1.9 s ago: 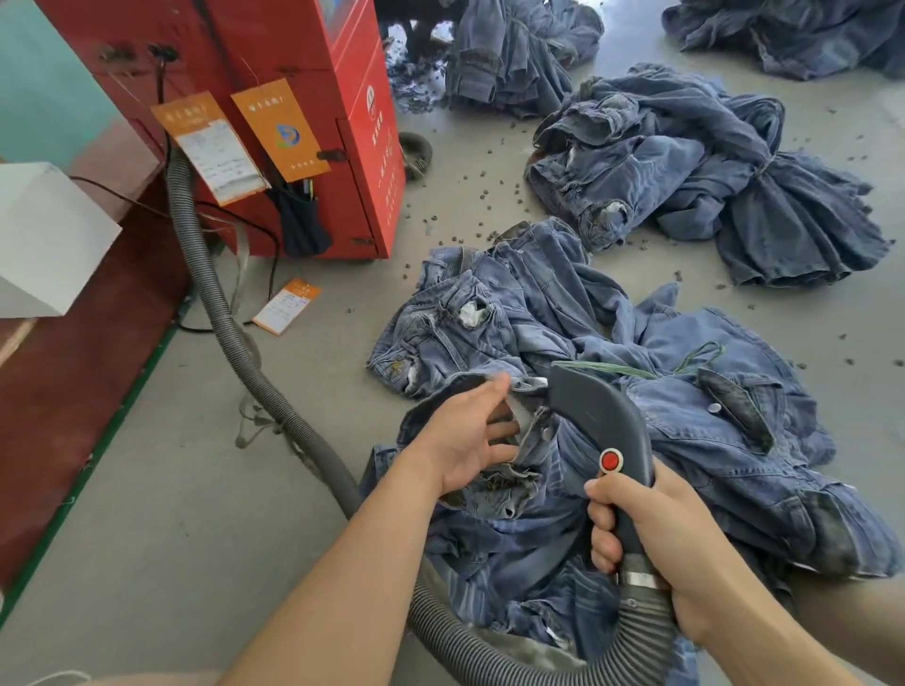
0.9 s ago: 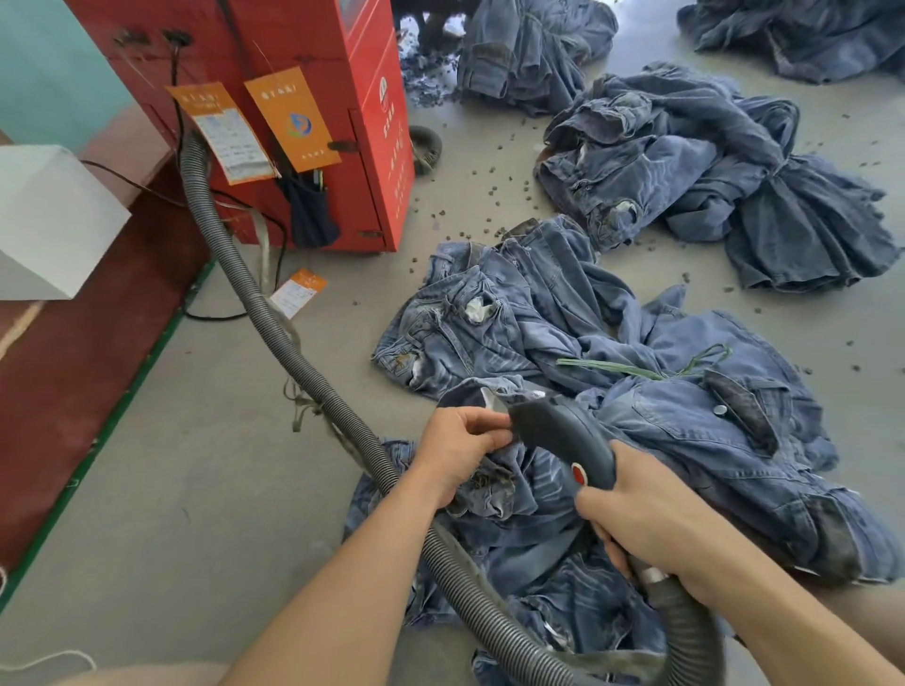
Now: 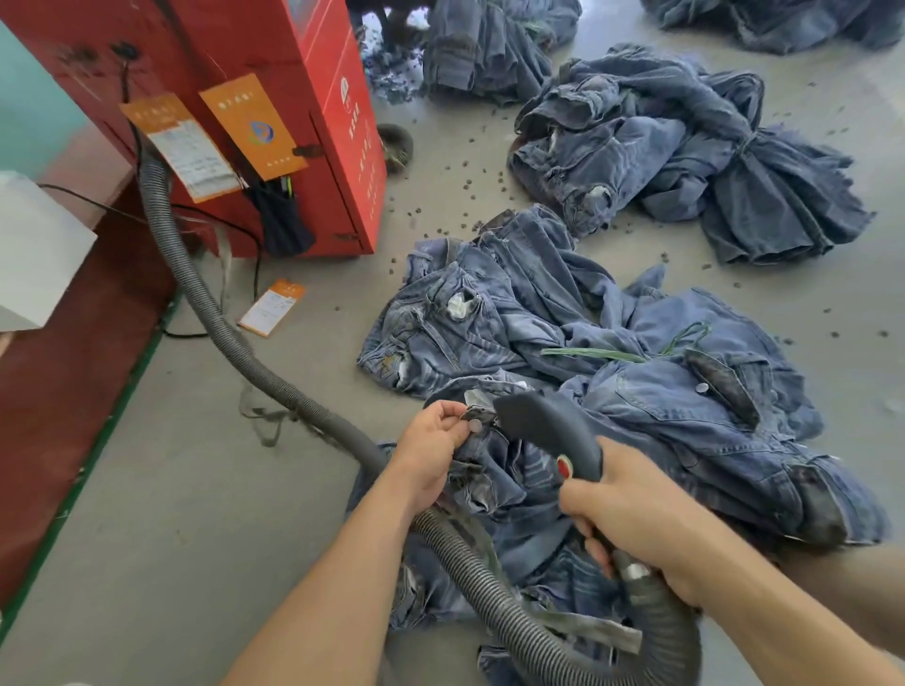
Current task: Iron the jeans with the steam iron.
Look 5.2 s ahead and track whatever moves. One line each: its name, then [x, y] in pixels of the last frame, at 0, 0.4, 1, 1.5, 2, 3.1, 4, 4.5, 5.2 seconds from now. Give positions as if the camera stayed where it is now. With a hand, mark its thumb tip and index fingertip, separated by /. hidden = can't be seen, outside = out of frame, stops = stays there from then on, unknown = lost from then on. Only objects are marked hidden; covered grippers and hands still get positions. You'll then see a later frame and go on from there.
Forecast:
dark handheld steam iron with hose: [563, 437] [550, 434] [558, 436] [577, 406] [583, 417] [530, 422] [571, 434] [593, 434] [601, 446]
blue jeans with gray trim: [506, 485] [502, 485] [502, 487] [503, 473] [508, 475] [500, 499] [484, 473] [505, 464] [497, 461]
left hand: [465, 431]/[471, 418] [469, 432]/[472, 420] [464, 440]/[471, 423] [458, 444]/[473, 421] [455, 450]/[474, 421] [473, 431]/[499, 411] [423, 418]/[429, 454] [472, 388]/[490, 411] [445, 381]/[467, 393]
right hand: [563, 498]/[570, 487] [555, 488]/[561, 477] [562, 494]/[568, 484] [568, 464]/[575, 453] [574, 481]/[586, 476] [539, 477]/[544, 467] [565, 495]/[571, 480] [587, 494]/[598, 484] [596, 510]/[605, 496]

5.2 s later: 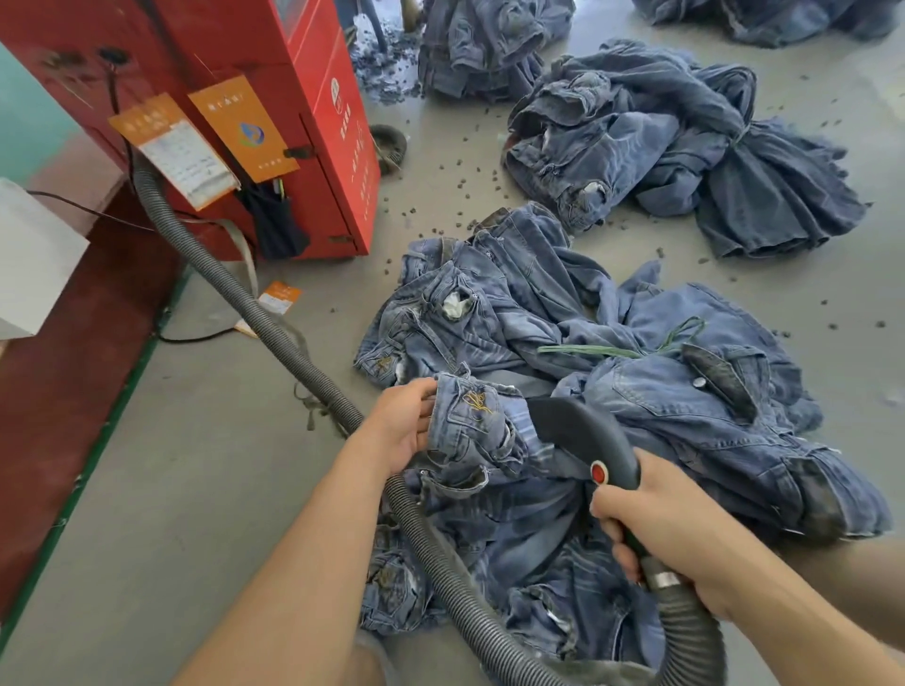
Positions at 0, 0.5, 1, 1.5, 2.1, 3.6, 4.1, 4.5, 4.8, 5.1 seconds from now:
dark handheld steam iron with hose: [598, 443] [615, 436] [576, 446] [628, 432] [603, 466] [570, 503] [524, 478] [476, 464] [453, 487] [489, 438]
blue jeans with gray trim: [495, 460] [500, 494] [479, 494] [454, 447] [472, 488] [465, 536] [432, 508] [429, 523] [434, 537] [442, 515]
left hand: [441, 381]/[463, 392] [435, 533]/[479, 546] [438, 423]/[458, 422] [361, 415]/[386, 398] [386, 406]/[432, 435] [390, 468]/[357, 499] [358, 511]/[366, 467] [358, 497]/[373, 469] [372, 479]/[388, 453] [370, 455]/[413, 452]
right hand: [594, 508]/[603, 493] [603, 504]/[610, 488] [566, 505]/[581, 498] [614, 497]/[629, 487] [589, 532]/[600, 522] [557, 569]/[570, 565] [524, 552]/[534, 541] [475, 523]/[479, 517] [461, 545]/[467, 535] [481, 504]/[490, 490]

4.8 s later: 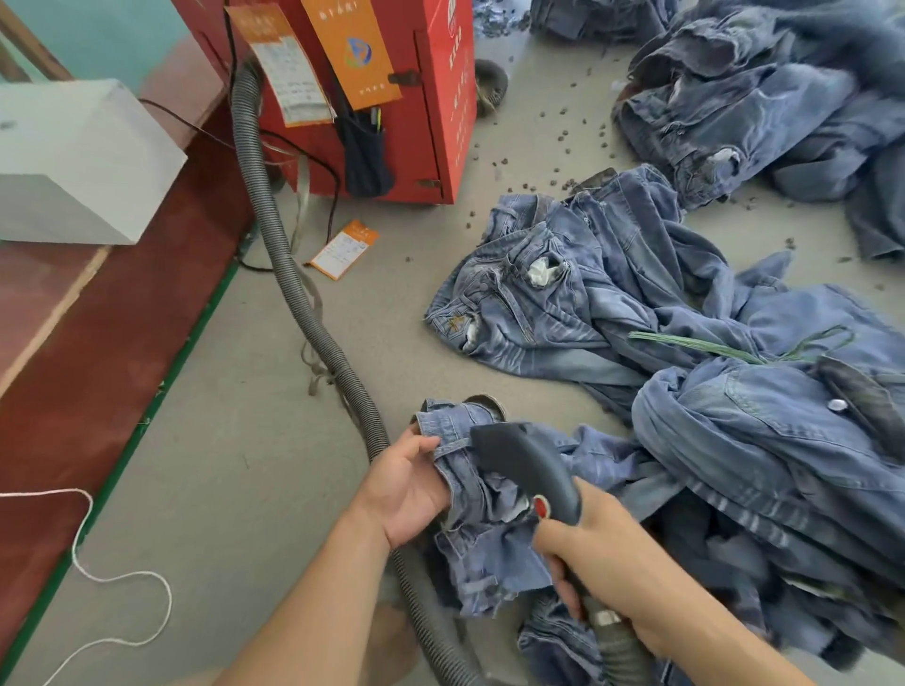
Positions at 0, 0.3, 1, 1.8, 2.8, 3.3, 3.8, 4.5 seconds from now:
dark handheld steam iron with hose: [539, 472] [590, 429] [658, 421] [705, 470] [626, 484] [675, 495] [664, 486] [620, 509]
blue jeans with gray trim: [502, 516] [514, 495] [530, 491] [539, 490] [519, 500] [536, 508] [548, 509] [525, 510]
left hand: [446, 444]/[462, 420] [446, 419]/[490, 423] [436, 392]/[492, 412] [504, 527]/[418, 472] [500, 445]/[469, 455] [532, 466]/[531, 474] [550, 448]/[570, 465] [496, 498]/[505, 489]
right hand: [542, 536]/[548, 527] [571, 499]/[582, 485] [625, 480]/[639, 478] [669, 529]/[688, 530] [600, 543]/[612, 538] [640, 559]/[658, 555] [632, 556]/[642, 553] [592, 570]/[603, 574]

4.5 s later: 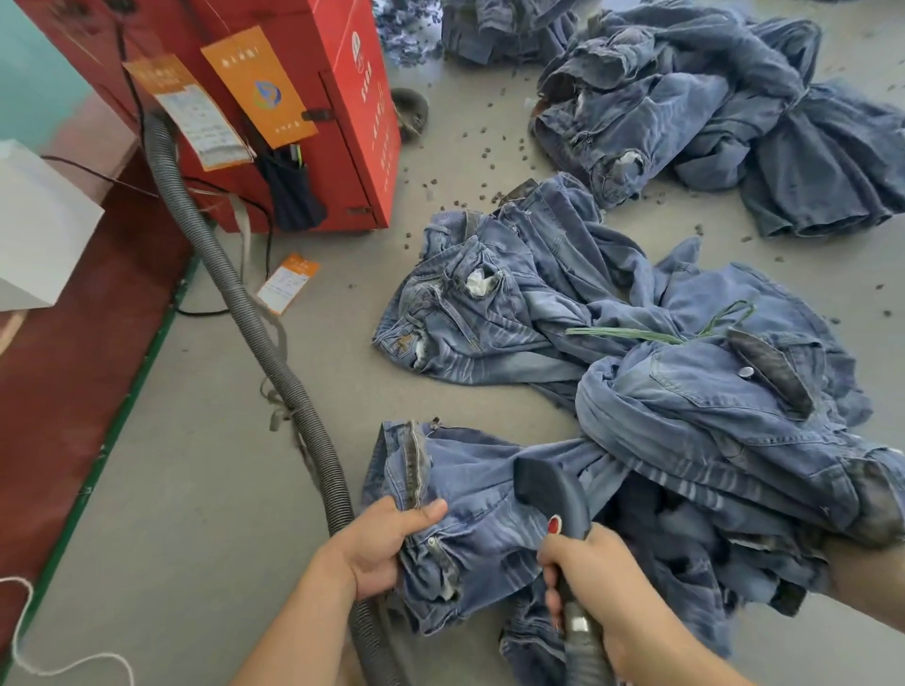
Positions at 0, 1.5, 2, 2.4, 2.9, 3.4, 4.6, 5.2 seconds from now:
dark handheld steam iron with hose: [563, 499] [531, 436] [489, 428] [502, 435] [506, 402] [471, 456] [548, 433] [520, 433]
blue jeans with gray trim: [481, 516] [473, 517] [463, 509] [467, 510] [477, 503] [453, 521] [482, 494] [469, 514]
left hand: [450, 509]/[461, 499] [424, 420]/[422, 436] [406, 417]/[434, 414] [400, 421]/[443, 422] [413, 430]/[460, 437] [414, 419]/[461, 433] [405, 427]/[452, 434] [402, 453]/[449, 451]
right hand: [544, 563]/[553, 564] [531, 504]/[545, 495] [494, 485]/[505, 476] [511, 501]/[514, 487] [511, 463]/[516, 454] [480, 512]/[496, 496] [561, 510]/[567, 496] [522, 510]/[534, 501]

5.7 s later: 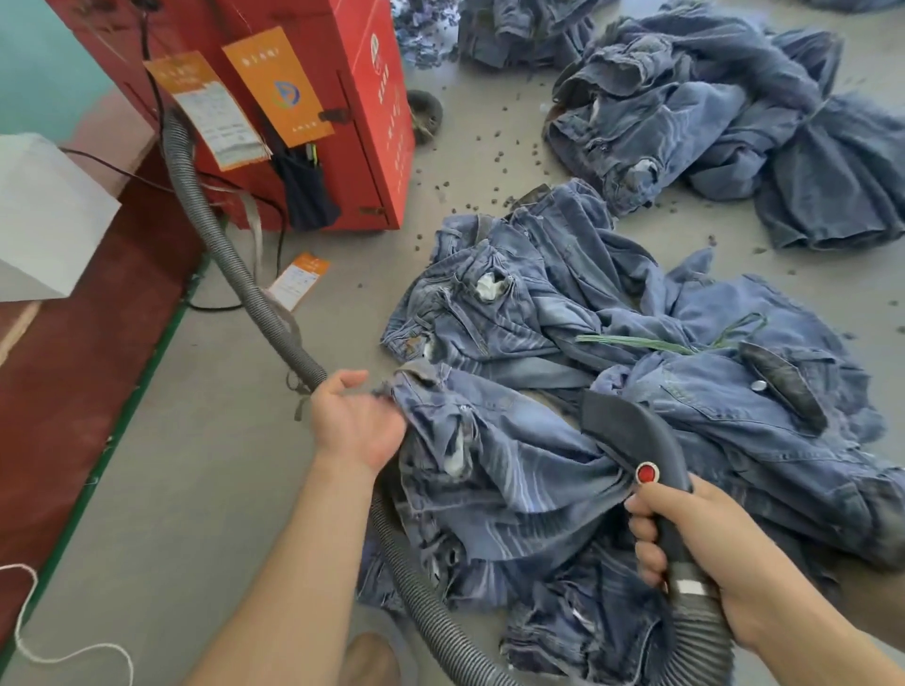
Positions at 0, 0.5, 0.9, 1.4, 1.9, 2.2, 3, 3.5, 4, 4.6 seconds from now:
dark handheld steam iron with hose: [649, 443] [631, 456] [632, 377] [667, 406] [656, 399] [519, 482] [590, 438] [651, 455] [598, 461] [583, 474]
blue jeans with gray trim: [502, 481] [503, 492] [541, 450] [733, 418] stops
blue jeans with gray trim: hidden hidden [461, 494] [461, 494] [461, 494] [461, 494] [472, 476] [472, 491] [471, 495] [480, 510]
left hand: [374, 370]/[411, 361] [447, 490]/[407, 479] [554, 332]/[554, 338] unknown
right hand: [621, 508]/[642, 501] [610, 527]/[630, 525] [599, 480]/[623, 463] [640, 477]/[646, 468] [628, 467]/[646, 467] [496, 543]/[505, 550] [564, 520]/[584, 508] [625, 565]/[653, 546] [586, 557]/[600, 537] [578, 559]/[588, 540]

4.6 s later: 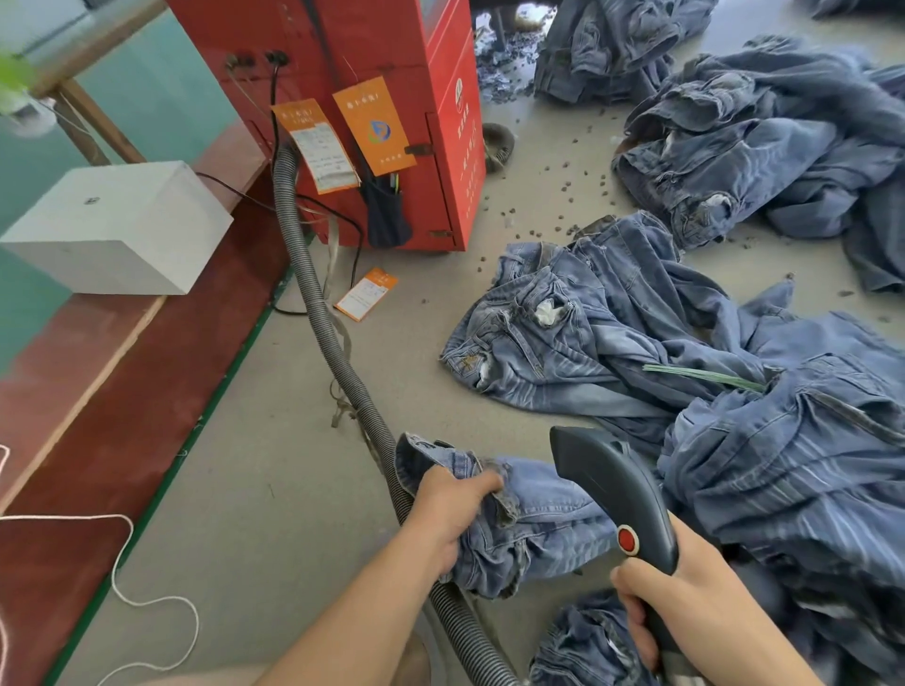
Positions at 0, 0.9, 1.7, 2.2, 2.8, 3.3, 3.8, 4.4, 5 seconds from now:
dark handheld steam iron with hose: [628, 496] [598, 521] [572, 484] [593, 482] [577, 476] [574, 471] [599, 462] [606, 480] [609, 481]
blue jeans with gray trim: [523, 521] [515, 504] [505, 492] [505, 498] [511, 497] [511, 498] [519, 501] [525, 493] [529, 498]
left hand: [506, 478]/[492, 480] [526, 471]/[501, 463] [481, 457]/[506, 450] [482, 465]/[503, 455] [497, 492]/[515, 479] [488, 481]/[509, 473] [488, 482]/[509, 474] [495, 437]/[518, 452] [493, 439]/[531, 452]
right hand: [617, 577]/[628, 560] [597, 607]/[601, 583] [580, 561]/[587, 545] [588, 545]/[600, 534] [580, 533]/[592, 526] [576, 540]/[595, 527] [593, 522]/[604, 511] [607, 547]/[621, 539] [600, 551]/[610, 544]

